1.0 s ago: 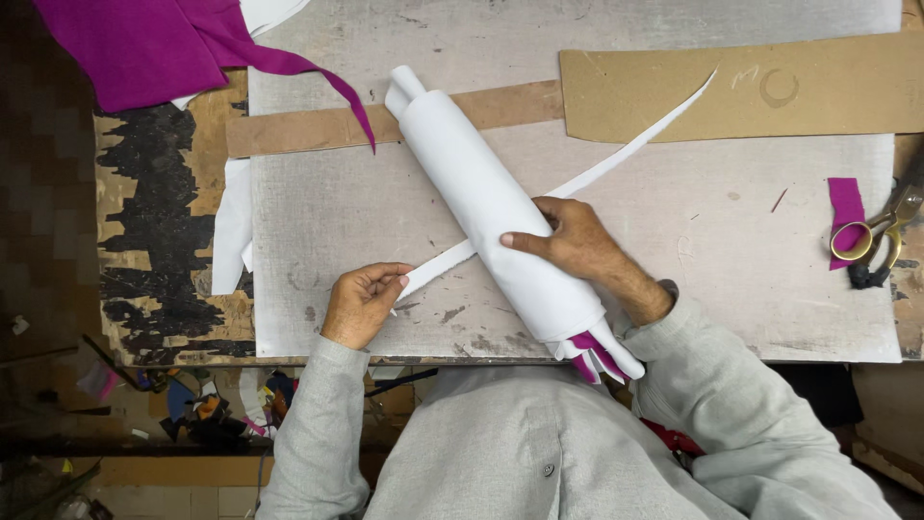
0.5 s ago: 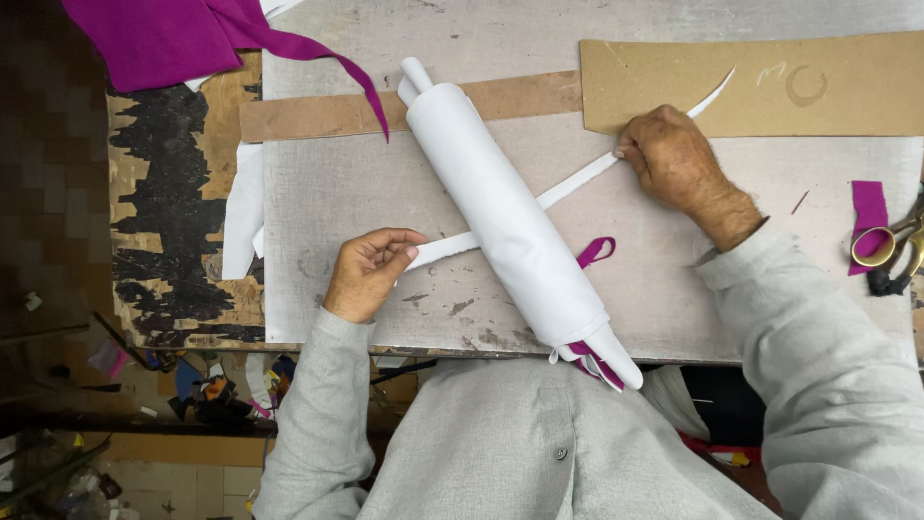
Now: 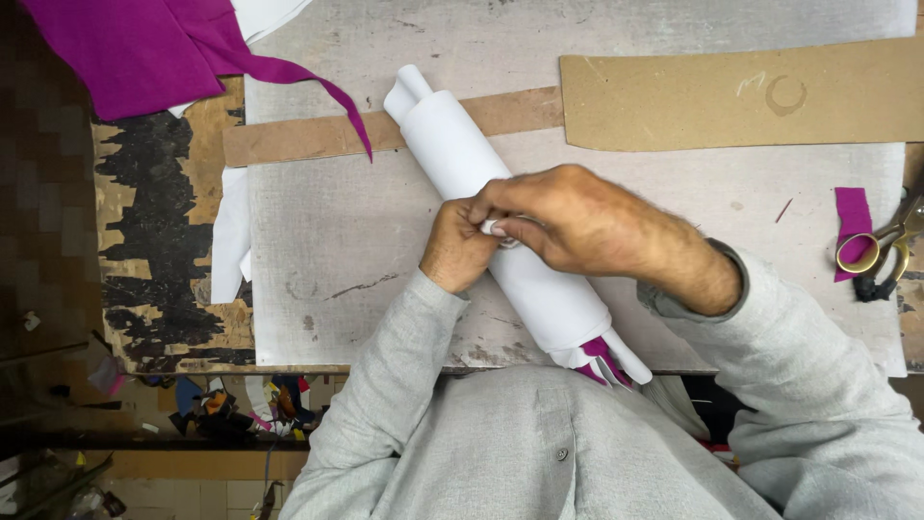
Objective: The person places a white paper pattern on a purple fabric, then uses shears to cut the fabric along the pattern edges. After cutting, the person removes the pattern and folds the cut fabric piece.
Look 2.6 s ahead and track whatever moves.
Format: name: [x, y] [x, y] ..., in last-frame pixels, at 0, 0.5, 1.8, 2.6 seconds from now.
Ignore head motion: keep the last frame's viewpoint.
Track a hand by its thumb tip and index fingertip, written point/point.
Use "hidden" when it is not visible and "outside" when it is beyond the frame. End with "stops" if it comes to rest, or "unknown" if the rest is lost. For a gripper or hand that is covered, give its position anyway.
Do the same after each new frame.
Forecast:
rolled white and purple fabric bundle: [513, 238] [513, 238] [525, 220] [523, 219]
narrow white fabric strip: [495, 230] [511, 230] [521, 223] [521, 221]
left hand: [523, 223]/[526, 212] [505, 196]/[537, 187] [509, 228]/[516, 219] [465, 235]/[476, 225]
right hand: [508, 220]/[497, 205] [530, 232]/[523, 221] [537, 245]/[509, 197] [587, 197]/[571, 197]

